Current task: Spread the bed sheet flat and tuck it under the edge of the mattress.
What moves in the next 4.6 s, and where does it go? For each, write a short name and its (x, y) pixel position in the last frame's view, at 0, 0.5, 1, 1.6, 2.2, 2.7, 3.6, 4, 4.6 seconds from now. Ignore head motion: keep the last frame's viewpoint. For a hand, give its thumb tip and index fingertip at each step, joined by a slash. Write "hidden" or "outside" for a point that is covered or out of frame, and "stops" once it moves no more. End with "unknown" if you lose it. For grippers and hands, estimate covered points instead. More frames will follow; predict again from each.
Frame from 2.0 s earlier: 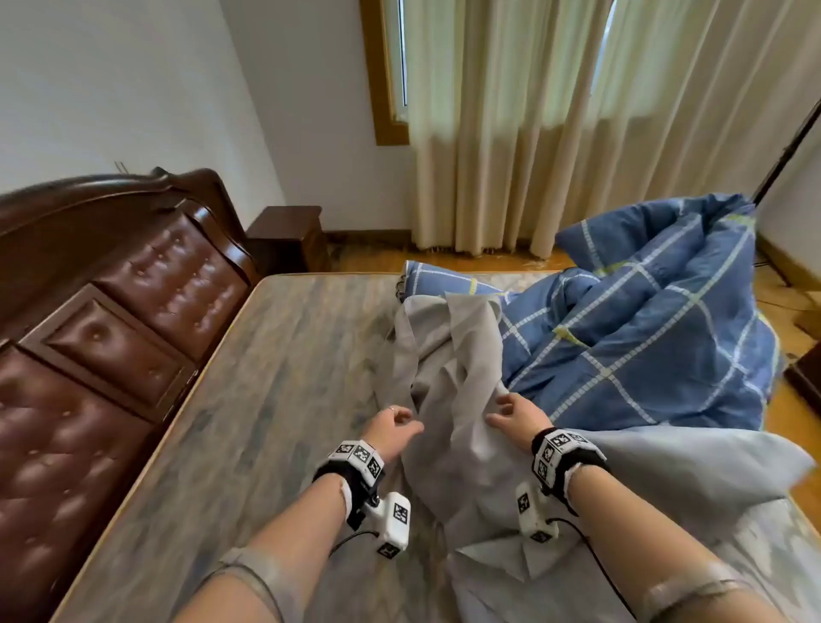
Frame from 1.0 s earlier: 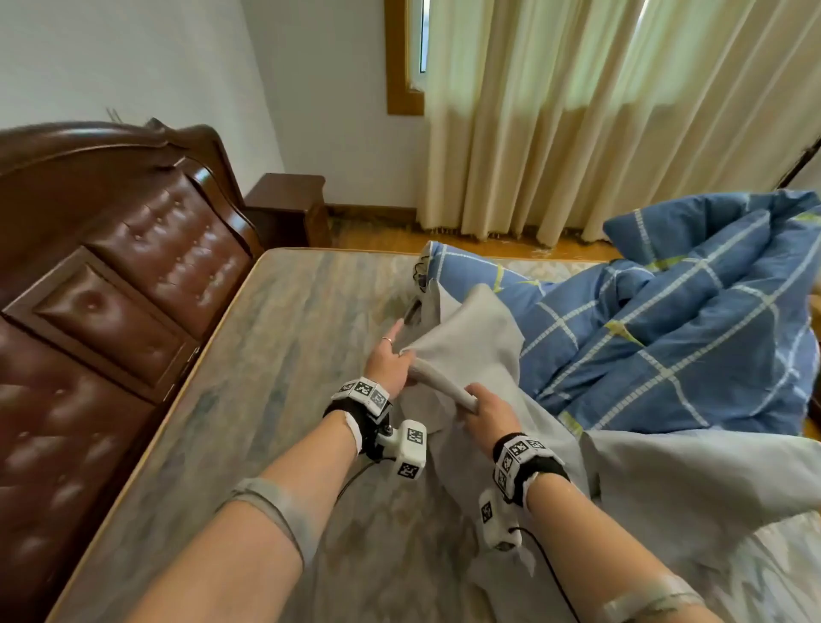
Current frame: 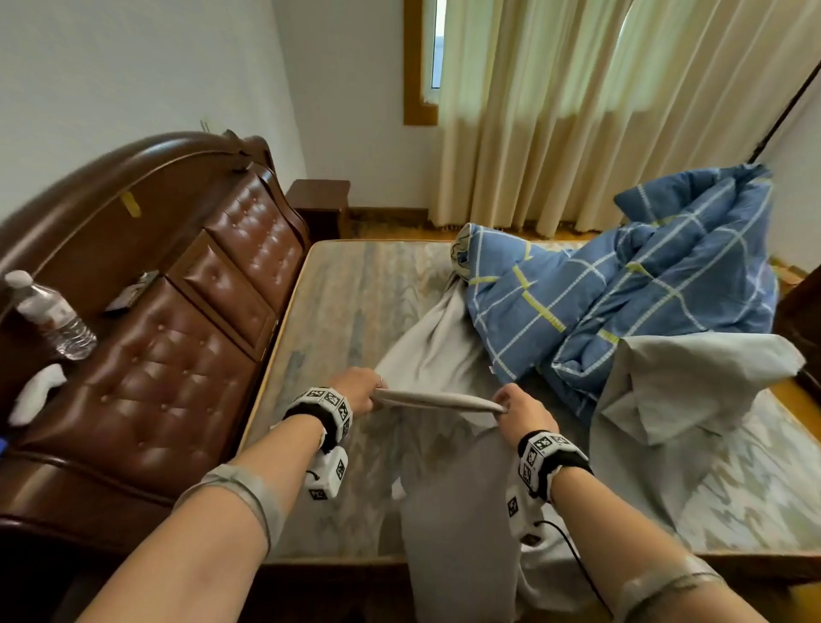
light grey bed sheet: (462, 430) (409, 372) (318, 387) (338, 390) (311, 387) (458, 434) (458, 434) (458, 434) (645, 415)
left hand: (379, 407)/(378, 403) (246, 311)/(266, 302) (258, 343)/(251, 334) (306, 373)/(310, 377) (141, 380)/(145, 388) (327, 390)/(334, 386) (639, 468)/(636, 445) (650, 463)/(637, 437) (768, 479)/(727, 449)
right hand: (500, 411)/(495, 404) (397, 417)/(394, 420) (314, 332)/(295, 322) (315, 324)/(330, 323) (232, 431)/(250, 407) (374, 436)/(390, 424) (720, 549)/(737, 547) (682, 504)/(710, 528) (763, 445)/(762, 447)

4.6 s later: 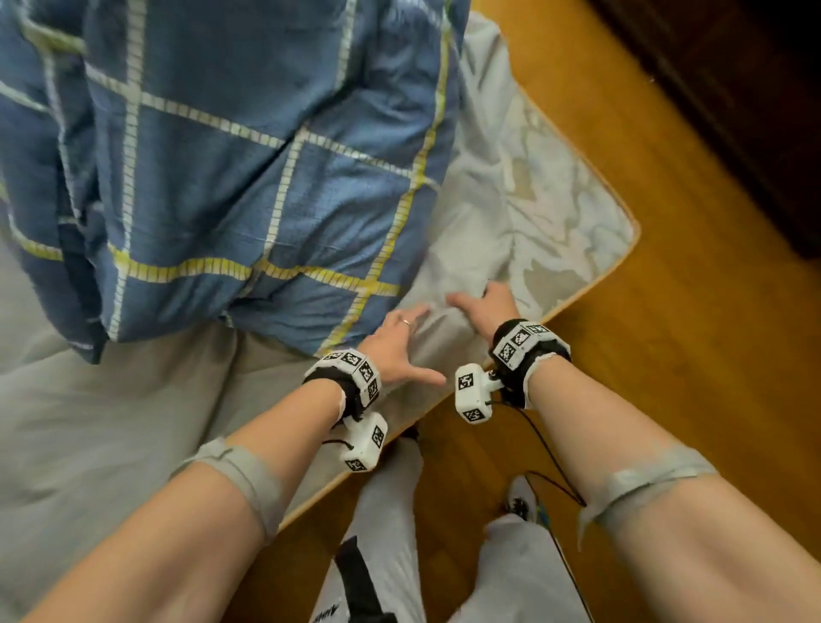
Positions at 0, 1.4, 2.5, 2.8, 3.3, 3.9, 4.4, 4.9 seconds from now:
light grey bed sheet: (269, 372) (401, 370) (328, 343) (434, 310) (671, 265) outside outside outside
left hand: (447, 374)/(420, 310) (492, 375)/(460, 342) (325, 300)/(328, 324) (454, 321)/(402, 260) outside outside outside outside
right hand: (450, 295)/(455, 289) (515, 352)/(549, 331) (435, 341)/(430, 340) (556, 261)/(541, 250) outside outside outside outside

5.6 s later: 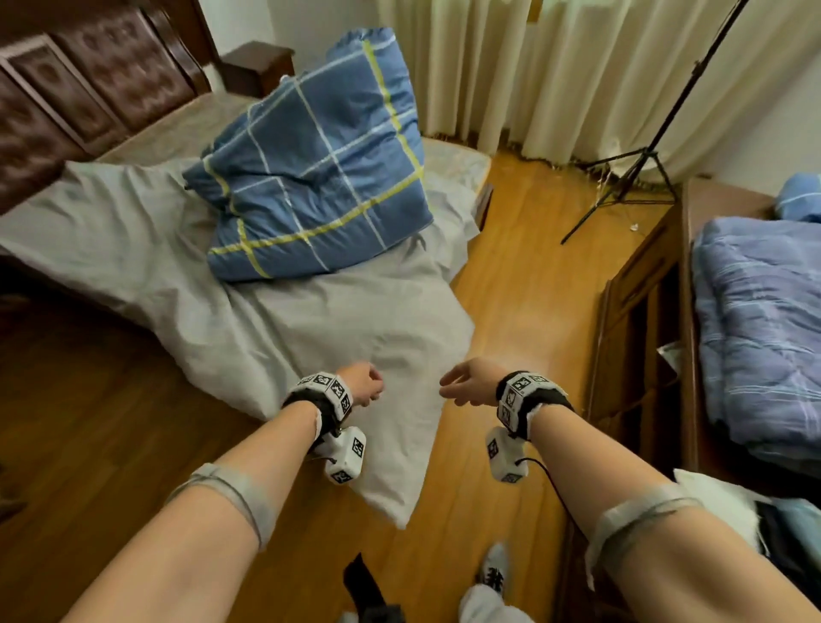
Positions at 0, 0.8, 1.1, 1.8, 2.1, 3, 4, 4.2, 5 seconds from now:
light grey bed sheet: (295, 315) (295, 315) (295, 315) (295, 315) (295, 315) (295, 315) (425, 183) (432, 156) (454, 53)
left hand: (379, 387)/(379, 392) (501, 213)/(499, 209) (506, 160)/(500, 160) (486, 119)/(479, 123) (471, 124)/(466, 129) (480, 105)/(476, 116) (467, 185)/(463, 190) (474, 162)/(473, 162) (508, 69)/(506, 73)
right hand: (439, 392)/(442, 386) (560, 219)/(563, 216) (563, 154)/(565, 160) (506, 104)/(496, 105) (485, 89)/(473, 92) (451, 101)/(442, 112) (450, 178)/(448, 181) (454, 155)/(452, 156) (479, 66)/(477, 68)

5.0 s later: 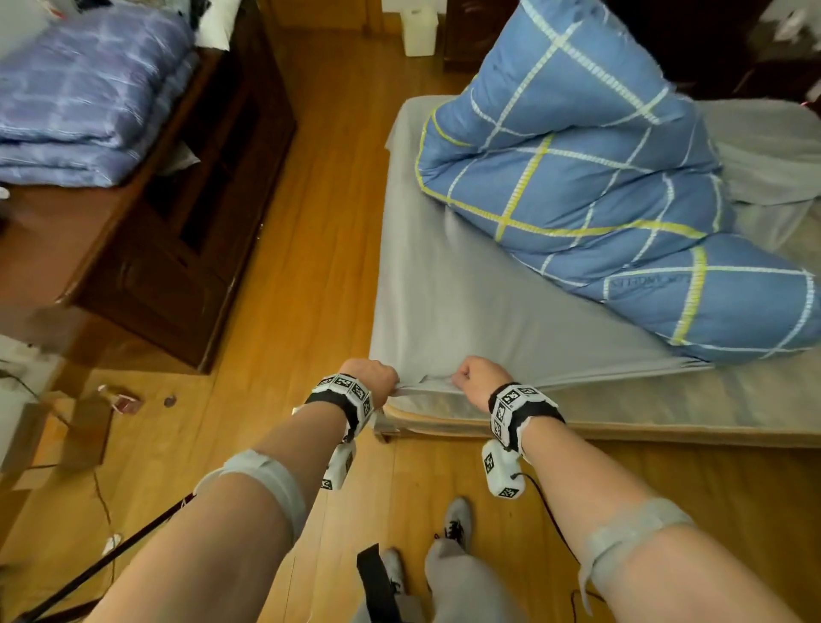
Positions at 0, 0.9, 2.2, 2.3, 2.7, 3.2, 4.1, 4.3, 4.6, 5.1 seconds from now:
light grey bed sheet: (513, 295) (514, 363) (777, 174) (777, 174) (777, 174) (777, 174) (759, 200) (768, 194) outside outside
left hand: (377, 383)/(380, 391) (365, 517)/(369, 521) outside outside outside outside (772, 274)/(752, 261) (784, 264)/(759, 245) outside/(814, 231) outside
right hand: (454, 373)/(460, 381) (452, 505)/(457, 507) outside outside outside outside (777, 257)/(763, 247) (777, 233)/(780, 238) outside outside

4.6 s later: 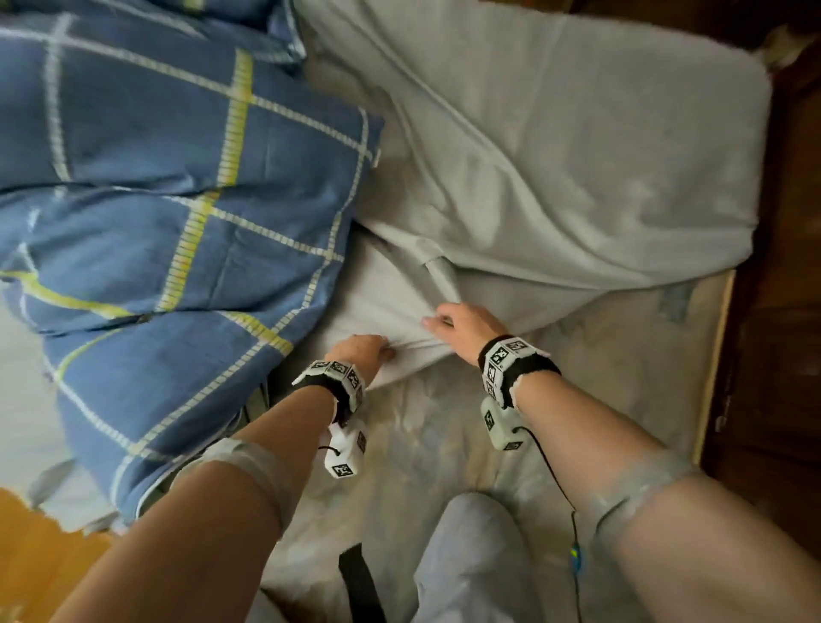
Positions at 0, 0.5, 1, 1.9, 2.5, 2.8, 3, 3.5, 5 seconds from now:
light grey bed sheet: (488, 218) (362, 284) (239, 462) (245, 469) (311, 452) (307, 467) (311, 459) (312, 500) outside
left hand: (396, 351)/(386, 353) (234, 442)/(249, 401) outside/(116, 611) outside (159, 503)/(186, 469) (174, 545)/(196, 535) (178, 548)/(215, 494) (192, 602)/(221, 531) outside
right hand: (420, 324)/(446, 331) (282, 453)/(324, 431) outside/(221, 603) (249, 582)/(265, 513) (254, 590)/(286, 552) (267, 597)/(305, 573) (276, 565)/(286, 576) (260, 583)/(272, 557) outside

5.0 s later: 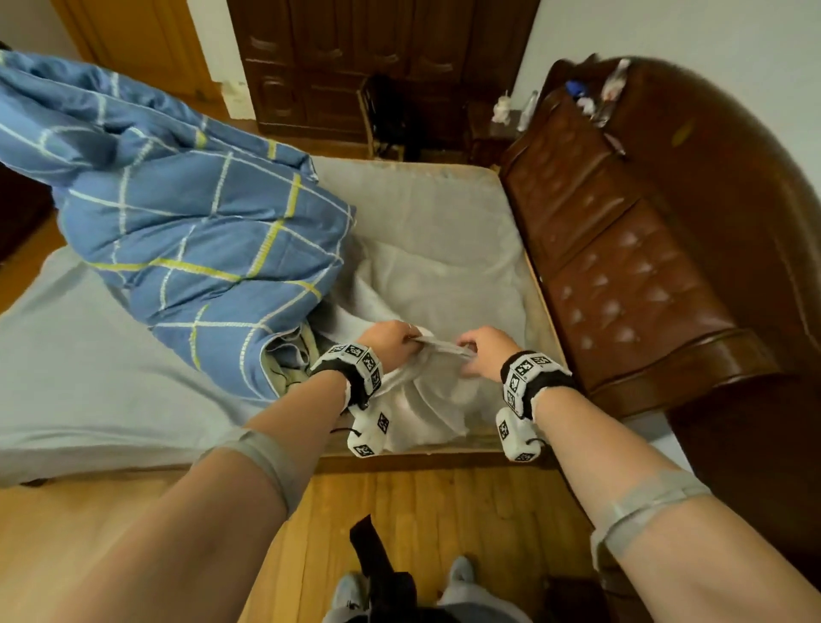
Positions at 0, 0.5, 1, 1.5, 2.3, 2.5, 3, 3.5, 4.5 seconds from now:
light grey bed sheet: (398, 289) (463, 292) (428, 293) (459, 283) (558, 303) (551, 308) (500, 325) (113, 300) (113, 300)
left hand: (421, 342)/(421, 346) (486, 328)/(480, 345) (458, 374)/(437, 356) (596, 358)/(584, 348) (645, 343)/(625, 352) (686, 367)/(670, 372) (625, 427)/(611, 409) (366, 404)/(361, 398) outside
right hand: (457, 372)/(452, 359) (493, 394)/(499, 364) (531, 324)/(533, 323) (628, 339)/(623, 324) (755, 312)/(745, 275) (795, 352)/(780, 320) (674, 420)/(666, 417) (427, 386)/(421, 383) outside

